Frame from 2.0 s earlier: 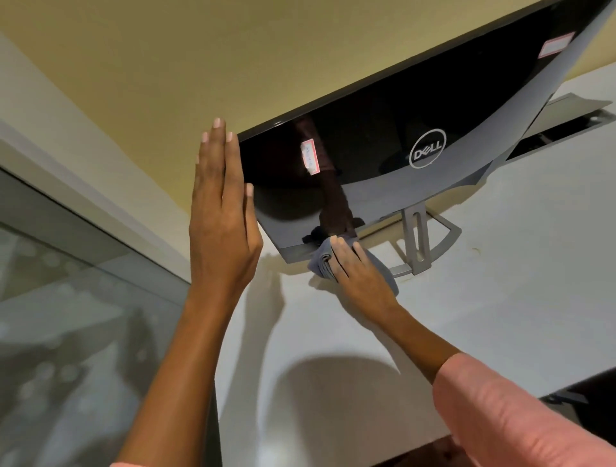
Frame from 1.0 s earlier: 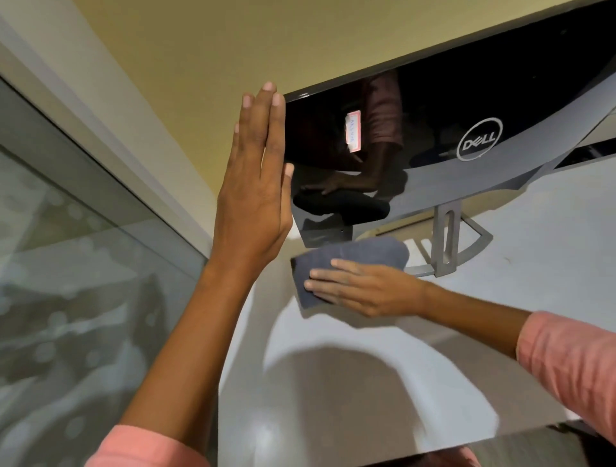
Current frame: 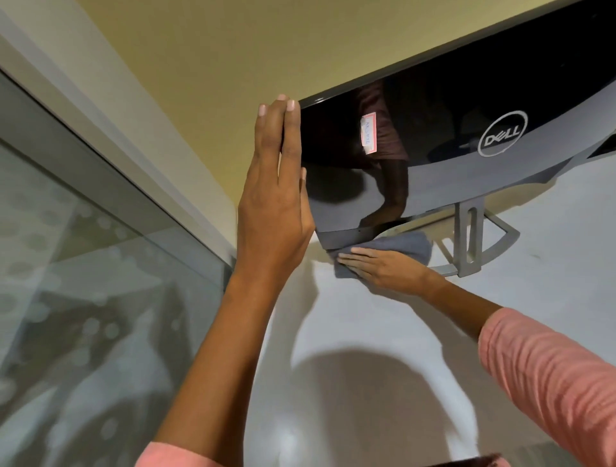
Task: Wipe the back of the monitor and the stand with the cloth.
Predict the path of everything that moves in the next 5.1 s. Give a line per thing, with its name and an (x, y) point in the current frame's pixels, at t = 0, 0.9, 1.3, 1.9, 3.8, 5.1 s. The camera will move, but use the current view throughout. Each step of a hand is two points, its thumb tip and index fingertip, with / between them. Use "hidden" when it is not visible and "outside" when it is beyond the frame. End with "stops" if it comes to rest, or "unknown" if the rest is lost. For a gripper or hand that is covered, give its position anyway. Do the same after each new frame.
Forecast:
black Dell monitor: (476, 138) (491, 126) (499, 121) (502, 121) (522, 109) (525, 95)
blue-grey cloth: (385, 251) (364, 260) (344, 277) (349, 281) (443, 274) (497, 243)
left hand: (289, 169)/(283, 105) (299, 171)/(288, 108) (300, 162)/(286, 97) (296, 161)/(285, 96) (438, 75)/(423, 47) (477, 52)/(462, 29)
right hand: (370, 269)/(348, 256) (393, 233)/(405, 224) (358, 244)/(352, 230) (356, 256)/(374, 231) (453, 284)/(467, 242) (513, 257)/(514, 215)

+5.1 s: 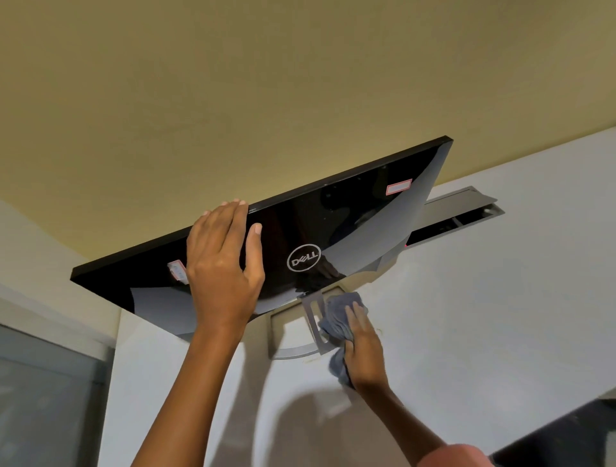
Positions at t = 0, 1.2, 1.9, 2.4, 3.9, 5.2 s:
black Dell monitor: (289, 252) (298, 246) (298, 242) (296, 244) (289, 256) (261, 266)
blue-grey cloth: (340, 327) (365, 318) (365, 320) (366, 318) (345, 376) (288, 349)
left hand: (248, 225)/(240, 206) (246, 219)/(241, 207) (246, 221)/(240, 208) (246, 218)/(240, 205) (250, 229)/(238, 204) (195, 258)/(193, 221)
right hand: (351, 339)/(351, 303) (356, 312)/(342, 294) (359, 314)/(356, 298) (356, 316)/(354, 294) (341, 364)/(348, 329) (266, 338)/(267, 328)

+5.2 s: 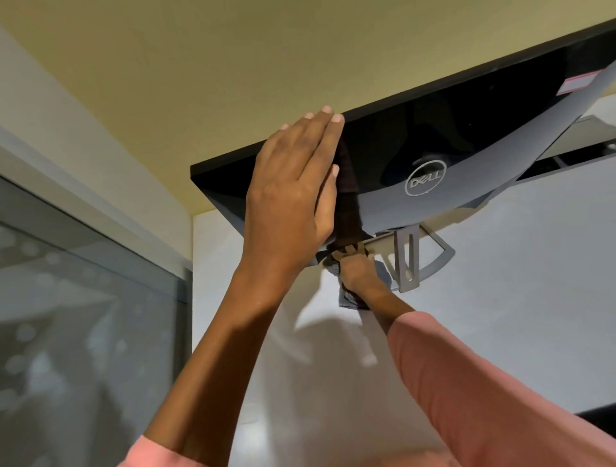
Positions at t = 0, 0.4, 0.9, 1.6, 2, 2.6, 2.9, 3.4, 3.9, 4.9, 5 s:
black Dell monitor: (409, 173) (414, 175) (415, 172) (422, 166) (429, 163) (435, 164) (436, 168) (431, 170) (427, 170) (440, 164) (443, 164)
blue-grey cloth: (364, 284) (371, 304) (336, 303) (362, 291) (393, 295) (480, 298) (428, 281) (455, 289) (433, 267) (447, 276) (451, 279)
left hand: (325, 161)/(327, 112) (324, 156)/(329, 113) (328, 156)/(327, 113) (328, 152)/(329, 111) (328, 150)/(330, 113) (332, 144)/(333, 112) (332, 149)/(332, 115) (330, 153)/(332, 113) (320, 160)/(329, 111) (357, 133)/(339, 105) (370, 131)/(342, 102)
right hand: (341, 272)/(341, 263) (365, 314)/(338, 294) (312, 300)/(303, 284) (354, 308)/(337, 287) (394, 312)/(366, 280) (476, 283)/(453, 260) (425, 255)/(430, 218) (430, 304)/(412, 264) (399, 285)/(386, 254) (433, 291)/(415, 257) (437, 298)/(418, 264)

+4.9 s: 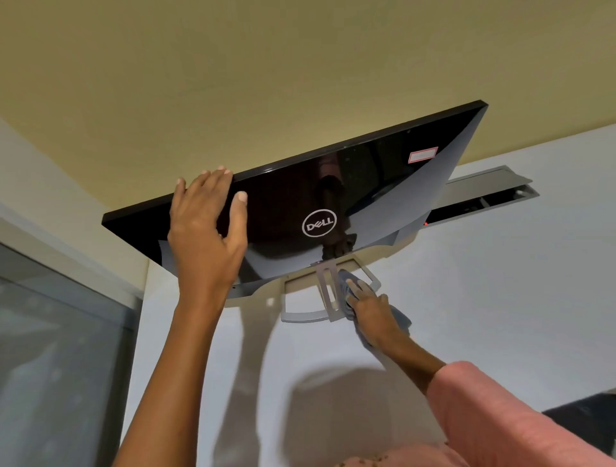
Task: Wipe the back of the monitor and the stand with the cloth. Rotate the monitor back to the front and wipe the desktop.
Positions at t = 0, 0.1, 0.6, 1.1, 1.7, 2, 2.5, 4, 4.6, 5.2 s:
black Dell monitor: (308, 216) (310, 216) (317, 216) (323, 214) (316, 229) (305, 233) (302, 236) (406, 273) (432, 268) (423, 263)
blue-grey cloth: (366, 306) (370, 309) (381, 294) (402, 293) (444, 306) stops
left hand: (234, 193)/(225, 171) (244, 192)/(227, 168) (261, 189)/(229, 165) (284, 186)/(251, 154) (314, 199)/(265, 157) (313, 208)/(263, 163) (316, 218)/(269, 171) (379, 168)/(343, 170) (500, 201)/(400, 155) (458, 200)/(374, 165)
right hand: (360, 320)/(345, 289) (364, 327)/(348, 295) (384, 318)/(365, 281) (402, 312)/(389, 278) (468, 231)/(463, 204) (469, 157)/(471, 81) (482, 179)/(471, 117) (598, 255)/(515, 213) (376, 155)/(312, 126) (375, 149)/(308, 144)

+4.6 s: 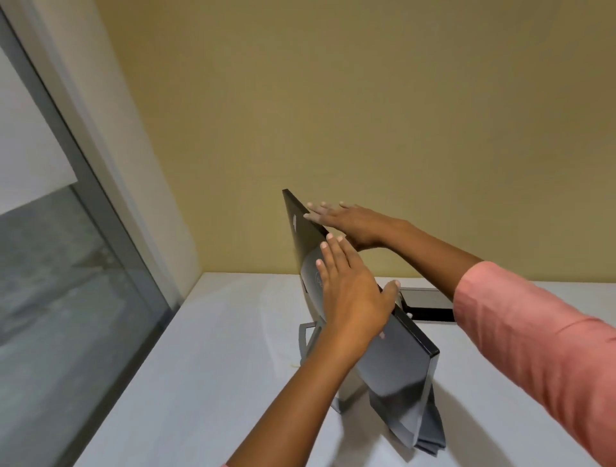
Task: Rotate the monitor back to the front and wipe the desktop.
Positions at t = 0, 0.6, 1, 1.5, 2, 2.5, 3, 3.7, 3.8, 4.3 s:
black Dell monitor: (358, 318) (355, 318) (349, 320) (320, 314) (294, 306) (301, 289) (302, 288) (303, 284) stops
left hand: (393, 275)/(337, 232) (373, 270)/(327, 236) (359, 277)/(321, 232) (312, 279)/(286, 233) (269, 269)/(248, 219) (243, 250)/(217, 204) (239, 256)/(215, 225) (239, 261)/(218, 227) (237, 256)/(219, 224) (228, 248)/(220, 219)
right hand: (348, 236)/(308, 209) (353, 233)/(307, 219) (353, 233)/(308, 216) (352, 247)/(317, 212) (344, 250)/(324, 210) (334, 252)/(330, 214) (334, 263)/(336, 217) (326, 256)/(332, 218) (322, 260)/(330, 219) (316, 270)/(324, 221)

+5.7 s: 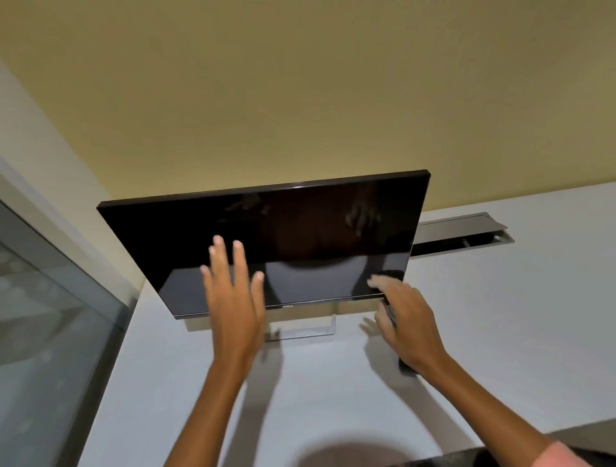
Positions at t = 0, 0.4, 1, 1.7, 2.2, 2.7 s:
blue-grey cloth: (400, 342) (416, 331) (413, 327) (479, 293) (469, 259) (462, 296)
left hand: (265, 279)/(247, 250) (373, 342)/(367, 311) (413, 357)/(426, 331) (462, 269)/(457, 272) (445, 295)/(456, 277) (466, 311)/(454, 283)
right hand: (388, 310)/(378, 291) (420, 349)/(441, 335) (448, 359)/(441, 353) (510, 290)/(497, 287) (513, 285)/(491, 277) (458, 302)/(456, 283)

